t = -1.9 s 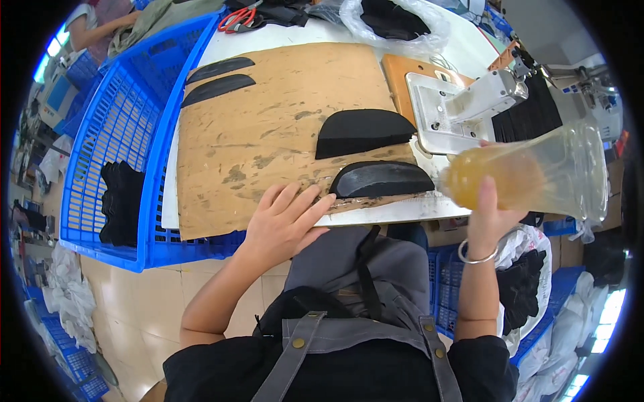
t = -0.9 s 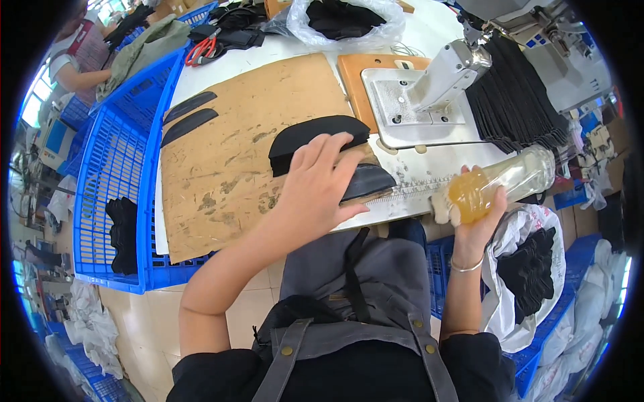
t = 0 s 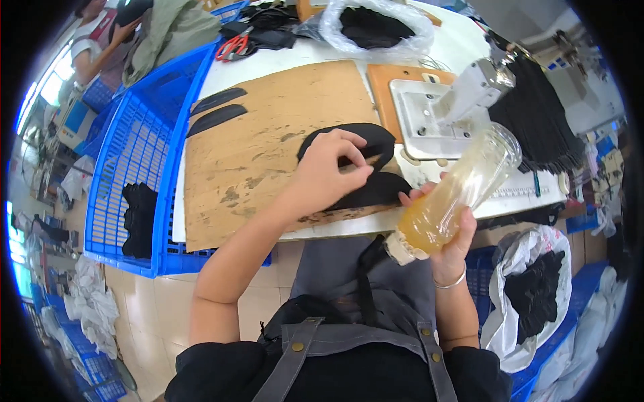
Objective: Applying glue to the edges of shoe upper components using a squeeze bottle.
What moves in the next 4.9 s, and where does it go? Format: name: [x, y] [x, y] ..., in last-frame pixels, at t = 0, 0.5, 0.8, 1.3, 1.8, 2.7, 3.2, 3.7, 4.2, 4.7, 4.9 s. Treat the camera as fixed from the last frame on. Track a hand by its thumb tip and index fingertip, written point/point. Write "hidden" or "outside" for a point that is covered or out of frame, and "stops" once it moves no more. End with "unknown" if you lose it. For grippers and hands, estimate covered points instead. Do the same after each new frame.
clear squeeze bottle of yellow glue: [456, 195] [461, 199] [469, 202] [482, 196] [359, 140] [472, 179] [468, 152] [509, 206] [476, 205] [457, 191] [458, 192]
black half-moon fabric piece: [360, 159] [262, 138] [228, 133] [221, 137] stops
black half-moon fabric piece: [367, 191] [367, 191] [367, 191] [367, 191] [367, 191] [367, 191] [367, 191] [382, 191] [384, 182] [197, 123] [218, 163]
left hand: [361, 171]/[355, 168] [221, 134]/[215, 134] [232, 143]/[224, 144] [268, 184]/[260, 161] [310, 231]/[315, 212] [304, 230]/[313, 212] [305, 228]/[312, 211] [382, 212]/[384, 181] [377, 194]/[372, 187] [194, 135]/[187, 136] [222, 171]/[217, 169]
right hand: [469, 208]/[440, 173] [478, 214]/[448, 177] [483, 220]/[453, 182] [485, 218]/[469, 170] [308, 212]/[326, 150] [381, 204]/[410, 148] [408, 195]/[441, 153] [504, 213]/[499, 190] [488, 223]/[456, 182] [474, 209]/[442, 171] [476, 209]/[444, 172]

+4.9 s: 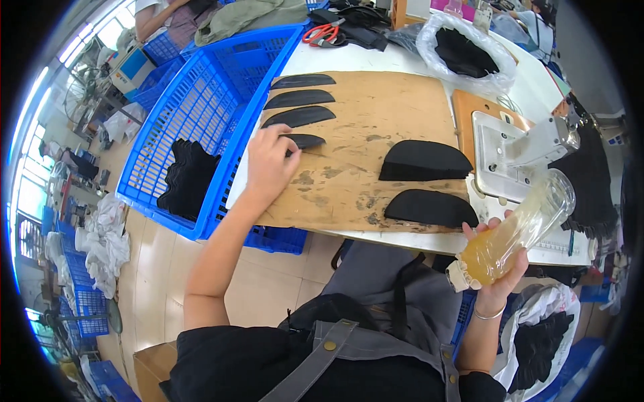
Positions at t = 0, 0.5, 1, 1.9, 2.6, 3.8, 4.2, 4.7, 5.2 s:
clear squeeze bottle of yellow glue: [514, 231] [528, 235] [447, 151] [508, 207] [557, 250] [509, 231] [509, 230] [526, 211] [438, 158]
black half-moon fabric piece: [431, 208] [431, 208] [431, 208] [431, 208] [431, 208] [272, 131] [292, 162] [285, 166] [285, 166]
left hand: [295, 151]/[292, 147] [316, 172]/[314, 148] [373, 234]/[384, 216] [369, 233]/[384, 216] [389, 227]/[388, 213] [268, 139]/[261, 139] [296, 178]/[289, 173] [367, 231]/[376, 206] [366, 232]/[378, 220]
right hand: [526, 251]/[506, 210] [526, 256]/[518, 211] [389, 207]/[428, 153] [416, 231]/[453, 185] [556, 254]/[554, 226] [520, 248]/[498, 207] [522, 248]/[501, 207] [480, 228]/[503, 180] [378, 210]/[419, 160]

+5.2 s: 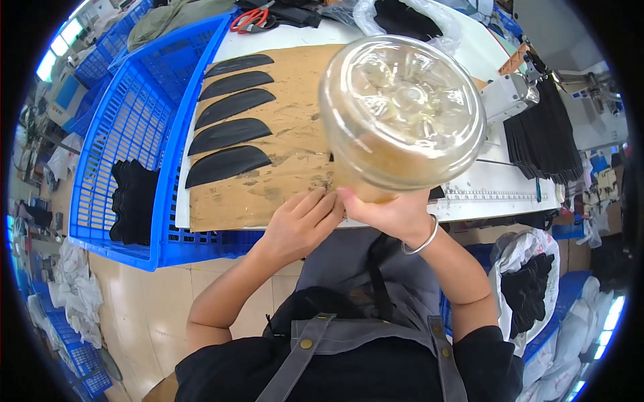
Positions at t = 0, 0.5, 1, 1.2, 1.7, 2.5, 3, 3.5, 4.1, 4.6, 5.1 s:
clear squeeze bottle of yellow glue: [397, 126] [453, 122] [519, 189] [387, 134] [531, 183] [509, 205] [481, 192] [484, 191] [502, 191] [441, 126] [418, 123]
black half-moon fabric piece: [388, 184] [388, 184] [388, 184] [388, 184] [388, 184] [420, 176] [373, 137] [226, 197] stops
left hand: [329, 219]/[340, 203] [335, 212]/[342, 200] [332, 205]/[341, 199] [329, 209]/[335, 204] [338, 204]/[335, 194] [411, 185]/[410, 175] [360, 133]/[348, 132] [240, 212]/[237, 212] [265, 213]/[258, 201] [331, 218]/[342, 196] [330, 218]/[343, 196]
right hand: [340, 194]/[376, 131] [388, 173]/[430, 128] [449, 203]/[487, 157] [346, 203]/[379, 138] [484, 186]/[513, 170] [520, 218]/[497, 185] [499, 204]/[469, 168] [504, 205]/[472, 169] [509, 211]/[487, 164] [371, 181]/[396, 123] [361, 177]/[395, 126]

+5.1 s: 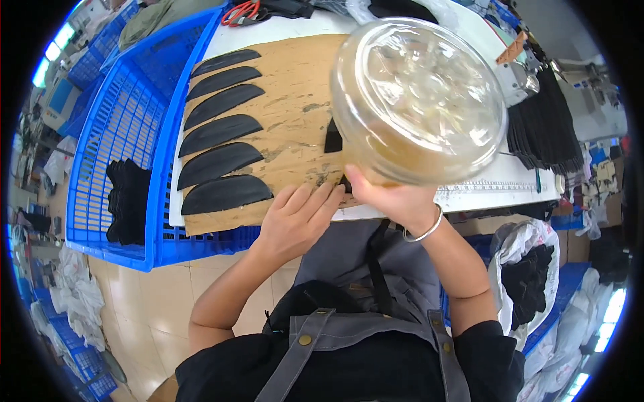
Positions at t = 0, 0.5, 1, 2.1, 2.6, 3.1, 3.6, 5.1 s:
clear squeeze bottle of yellow glue: [413, 113] [518, 156] [379, 128] [508, 180] [509, 192] [507, 183] [509, 197] [523, 190]
black half-moon fabric piece: [387, 173] [387, 173] hidden [403, 178] [388, 147] [253, 5] [299, 48] [299, 43]
left hand: [325, 212]/[338, 190] [320, 209]/[336, 188] [317, 210]/[333, 189] [413, 190]/[417, 165] [401, 164]/[395, 157] [267, 11]/[253, 14] [320, 52]/[314, 46] [355, 94]/[341, 72]
right hand: [354, 169]/[389, 116] [465, 172]/[503, 150] [338, 203]/[368, 137] [514, 192]/[494, 164] [509, 217]/[490, 171] [515, 201]/[494, 165] [519, 211]/[498, 178] [528, 205]/[510, 164]

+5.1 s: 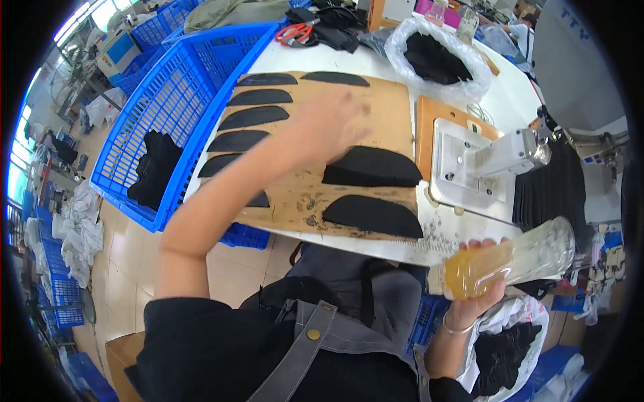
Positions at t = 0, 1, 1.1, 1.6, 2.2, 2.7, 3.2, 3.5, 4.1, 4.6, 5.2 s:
clear squeeze bottle of yellow glue: [503, 261] [401, 182] [409, 182] [496, 212] [408, 220] [499, 245] [491, 239] [492, 239] [479, 238] [459, 226] [459, 225]
black half-moon fabric piece: [372, 216] [372, 216] [372, 216] [372, 216] [372, 216] [372, 216] [372, 216] [378, 218] [383, 209] [312, 82] [304, 65]
left hand: [361, 138]/[355, 115] [312, 242]/[324, 224] [312, 243]/[325, 224] [309, 235]/[323, 220] [305, 234]/[321, 221] [363, 242]/[364, 220] [385, 233]/[390, 211] [397, 243]/[413, 214] [393, 218]/[387, 207] [311, 61]/[300, 61] [305, 52]/[295, 56]
right hand: [502, 278]/[499, 233] [327, 220]/[352, 167] [335, 218]/[364, 166] [446, 226]/[490, 209] [352, 241]/[396, 194] [513, 257]/[503, 228] [501, 251]/[487, 219] [499, 251]/[485, 219] [496, 249]/[474, 214] [477, 241]/[450, 204] [476, 239]/[450, 206]

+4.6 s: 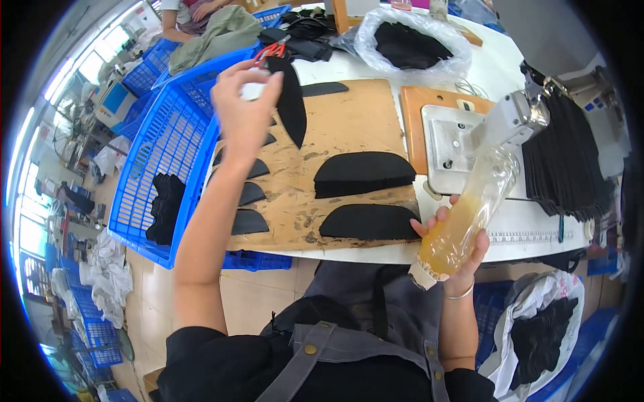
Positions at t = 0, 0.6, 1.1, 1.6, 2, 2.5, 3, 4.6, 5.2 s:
clear squeeze bottle of yellow glue: [466, 217] [466, 216] [468, 215] [467, 216] [467, 216] [464, 215] [475, 204] [513, 233] [523, 236]
black half-moon fabric piece: [289, 100] [285, 84] [305, 108] [310, 108] stops
left hand: [280, 81]/[269, 84] [281, 71]/[273, 77] [332, 105]/[326, 105] [334, 112]/[327, 108] [334, 113]/[328, 108] [327, 110]/[315, 95] [319, 247]/[326, 232] [312, 247]/[323, 233] [316, 245]/[321, 235]
right hand: [486, 230]/[453, 196] [486, 228]/[453, 197] [485, 230]/[455, 199] [487, 227]/[455, 197] [486, 227]/[453, 198] [483, 229]/[452, 198] [453, 233]/[457, 182] [443, 223]/[490, 193] [482, 234]/[508, 208]

